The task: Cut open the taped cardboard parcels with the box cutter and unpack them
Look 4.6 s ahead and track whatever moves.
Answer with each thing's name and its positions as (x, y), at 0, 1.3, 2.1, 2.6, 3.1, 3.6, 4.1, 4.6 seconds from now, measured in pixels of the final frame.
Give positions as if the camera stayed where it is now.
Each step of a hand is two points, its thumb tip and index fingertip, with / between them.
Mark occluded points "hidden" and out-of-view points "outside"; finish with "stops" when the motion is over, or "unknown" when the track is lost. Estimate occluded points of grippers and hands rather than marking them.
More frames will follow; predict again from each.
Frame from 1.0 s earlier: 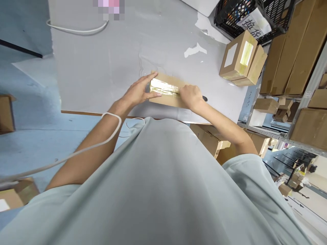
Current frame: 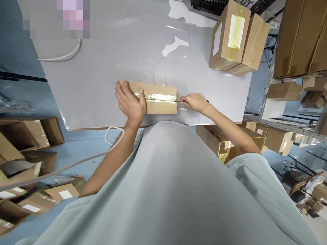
small taped cardboard box: (152, 99) (160, 104) (156, 106) (156, 107) (157, 106) (158, 107) (153, 105) (153, 103)
red and black box cutter: (193, 101) (170, 106) (144, 117) (141, 117) (143, 121) (148, 130) (183, 111) (179, 104)
left hand: (143, 87)/(132, 82) (136, 95)/(145, 92) (139, 100)/(141, 92) (139, 99)/(143, 94) (139, 100)/(143, 94) (137, 99)/(142, 94) (166, 106)/(168, 94) (172, 105)/(172, 95)
right hand: (182, 102)/(182, 102) (164, 107)/(171, 96) (141, 121)/(142, 113) (137, 119)/(143, 112) (141, 125)/(145, 121) (147, 134)/(148, 130) (181, 113)/(180, 108) (177, 105)/(177, 100)

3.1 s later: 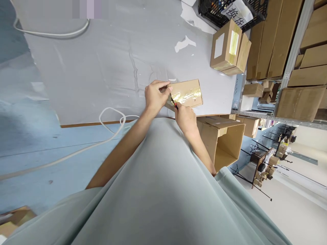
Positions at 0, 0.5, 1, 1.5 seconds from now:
red and black box cutter: (176, 106) (179, 115) (205, 99) (199, 94)
left hand: (170, 89)/(172, 84) (171, 87)/(171, 83) (196, 94)/(196, 84) (197, 94)/(195, 86)
right hand: (177, 109)/(175, 107) (180, 118)/(177, 116) (205, 100)/(201, 97) (200, 94)/(196, 91)

